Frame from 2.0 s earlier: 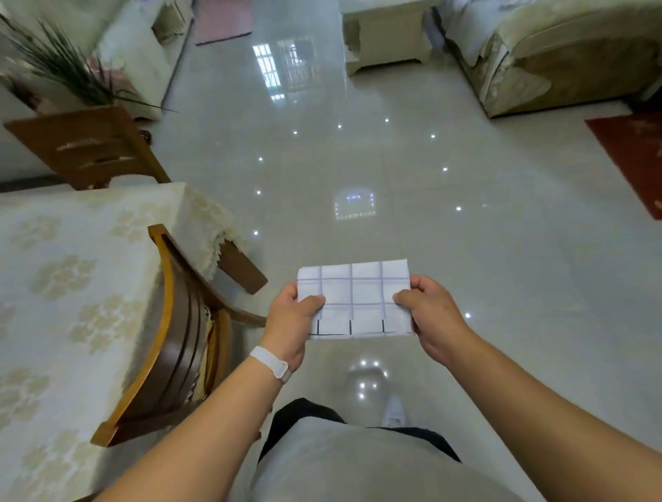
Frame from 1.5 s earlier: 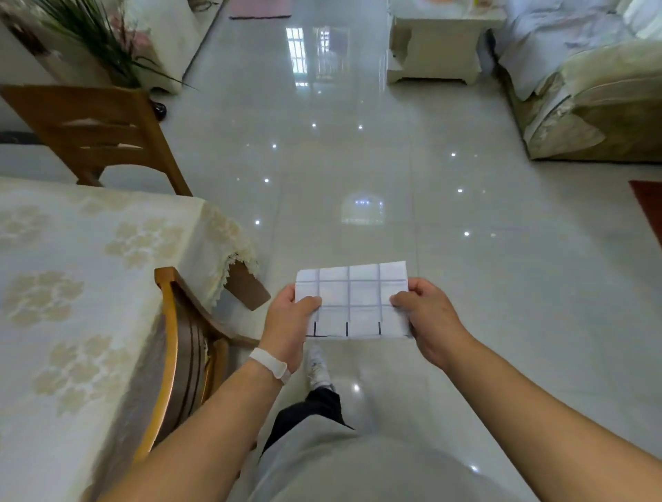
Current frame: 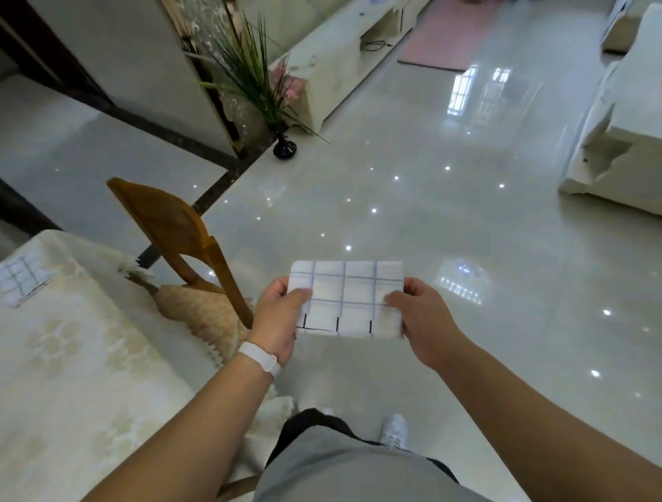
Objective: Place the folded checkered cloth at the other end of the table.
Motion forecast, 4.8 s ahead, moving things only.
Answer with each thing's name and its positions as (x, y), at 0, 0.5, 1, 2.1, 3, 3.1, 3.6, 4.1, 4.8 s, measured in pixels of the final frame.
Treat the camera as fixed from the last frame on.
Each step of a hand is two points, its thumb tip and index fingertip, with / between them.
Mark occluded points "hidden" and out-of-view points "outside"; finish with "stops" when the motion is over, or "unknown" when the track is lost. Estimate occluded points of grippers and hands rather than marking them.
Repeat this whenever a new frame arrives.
folded white checkered cloth: (345, 298) (317, 200) (264, 137) (168, 97) (54, 125) (45, 130) (12, 158) (9, 202) (20, 271)
left hand: (311, 292)/(309, 284) (283, 189)/(280, 183) (230, 126)/(226, 120) (143, 94)/(139, 92) (26, 128)/(23, 127) (20, 134)/(15, 131) outside outside outside
right hand: (386, 300)/(383, 292) (342, 190)/(338, 182) (284, 122)/(278, 116) (180, 71)/(175, 69) (49, 95)/(45, 96) (39, 100)/(35, 101) (2, 132)/outside outside outside

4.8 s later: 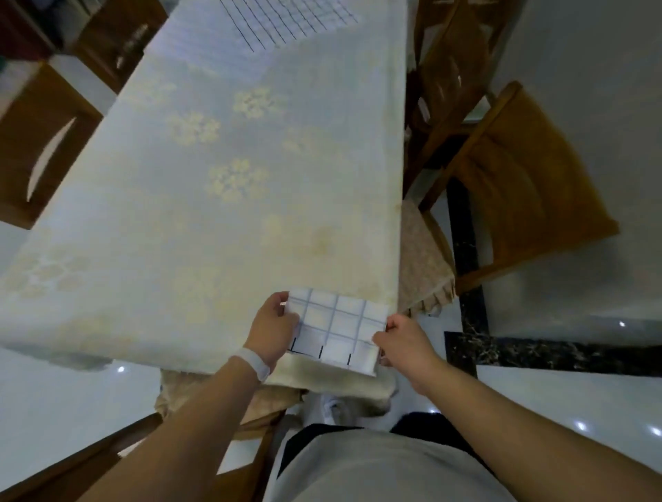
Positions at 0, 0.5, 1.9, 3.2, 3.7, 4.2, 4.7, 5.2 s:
folded white checkered cloth: (335, 330) (333, 329) (320, 326) (320, 326) hidden hidden hidden hidden
left hand: (293, 315)/(296, 300) (295, 314)/(293, 301) (272, 335)/(265, 307) outside outside outside outside outside
right hand: (376, 337)/(374, 335) (372, 327)/(376, 325) (331, 320)/(327, 306) outside outside outside outside outside

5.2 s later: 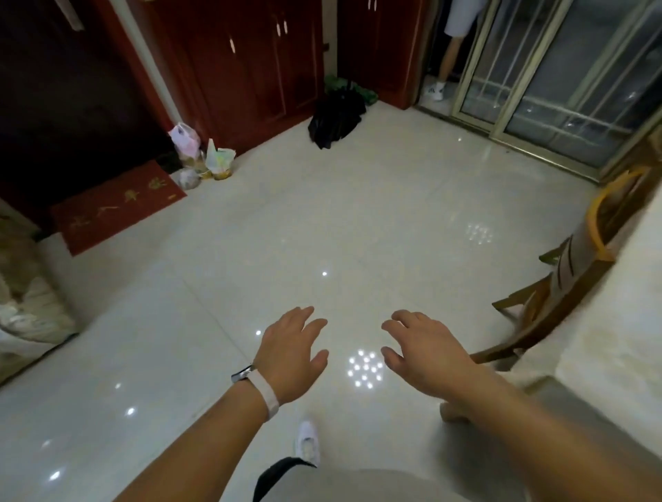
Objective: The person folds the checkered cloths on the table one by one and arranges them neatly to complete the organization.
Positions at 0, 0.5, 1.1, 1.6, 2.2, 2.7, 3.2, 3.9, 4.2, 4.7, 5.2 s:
left hand: (327, 349)/(323, 316) (328, 246)/(332, 231) (399, 167)/(399, 163) (432, 134)/(435, 130) (459, 73)/(463, 77) (502, 82)/(505, 85) (588, 66)/(587, 73) outside outside outside outside
right hand: (382, 344)/(380, 320) (370, 255)/(377, 243) (427, 170)/(430, 168) (460, 143)/(464, 143) (481, 84)/(489, 87) (526, 81)/(531, 85) (611, 69)/(616, 74) outside outside outside outside

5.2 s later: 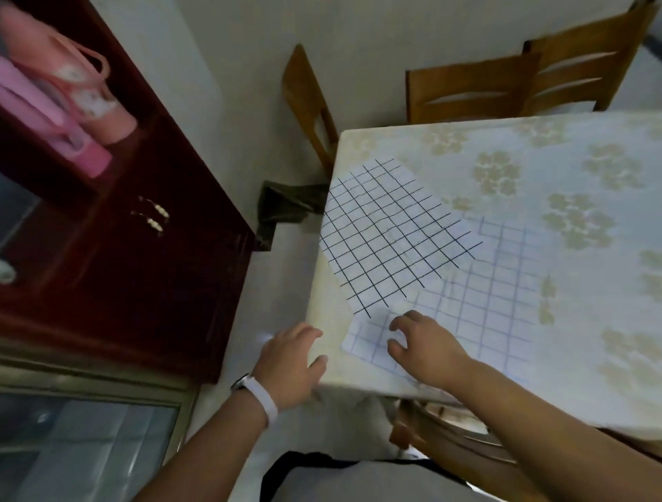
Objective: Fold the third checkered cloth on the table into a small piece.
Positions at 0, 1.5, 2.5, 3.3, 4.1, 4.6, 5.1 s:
white cloth with black grid lines: (392, 234) (392, 234) (392, 234) (381, 233) (381, 236) (375, 235) (402, 216)
left hand: (326, 356)/(319, 336) (229, 228)/(241, 216) (349, 186)/(362, 183) (402, 167)/(414, 169) (403, 169)/(405, 170) (401, 160)/(398, 164) (444, 133)/(440, 138)
right hand: (389, 337)/(389, 323) (273, 248)/(284, 245) (379, 224)/(392, 227) (435, 210)/(452, 208) (453, 223)/(462, 218) (452, 231)/(453, 230) (493, 223)/(492, 229)

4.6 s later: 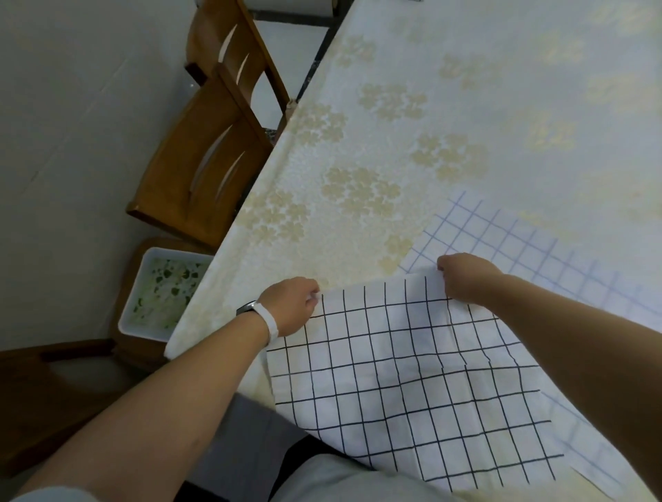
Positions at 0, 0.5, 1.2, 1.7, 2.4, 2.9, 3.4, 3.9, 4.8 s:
white cloth with black grid lines: (401, 373) (402, 328) (419, 321) (409, 318) (401, 331) (403, 331) (402, 337) (401, 340) (404, 329)
left hand: (315, 294)/(316, 300) (337, 227)/(334, 235) (339, 271)/(334, 278) (313, 338)/(319, 334) (303, 337)/(302, 345) (339, 331)/(333, 324) (386, 268)/(386, 268) (382, 278)/(377, 283) (345, 261)/(346, 251)
right hand: (454, 278)/(445, 275) (507, 239)/(503, 241) (536, 308)/(544, 310) (509, 396)/(511, 384) (514, 426)/(503, 404) (500, 390)/(506, 383) (454, 288)/(448, 278) (457, 300)/(457, 297) (456, 287)/(451, 275)

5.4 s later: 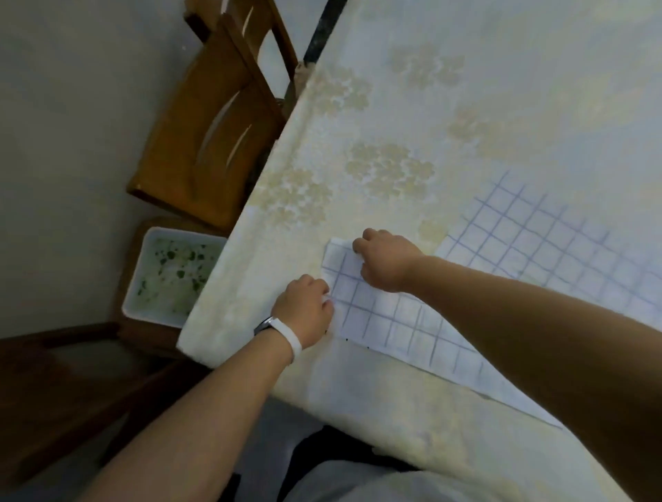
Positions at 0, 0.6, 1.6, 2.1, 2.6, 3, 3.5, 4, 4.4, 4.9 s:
white cloth with black grid lines: (426, 333) (412, 332) (466, 354) (525, 354) (542, 343) (525, 340) (528, 341) (528, 343) (530, 344) (535, 345)
left hand: (329, 296)/(326, 293) (319, 304)/(322, 302) (371, 318)/(368, 324) (506, 373)/(505, 357) (576, 423)/(591, 409) (563, 444)/(581, 421) (555, 439)/(585, 432) (518, 395)/(523, 363) (521, 389)/(527, 350) (521, 349)/(527, 322)
right hand: (365, 261)/(360, 249) (342, 250)/(349, 241) (415, 269)/(412, 268) (542, 297)/(544, 295) (631, 337)/(628, 332) (614, 350)/(608, 342) (613, 351)/(613, 343) (594, 350)/(601, 346) (571, 374)/(571, 352) (581, 361)/(582, 335)

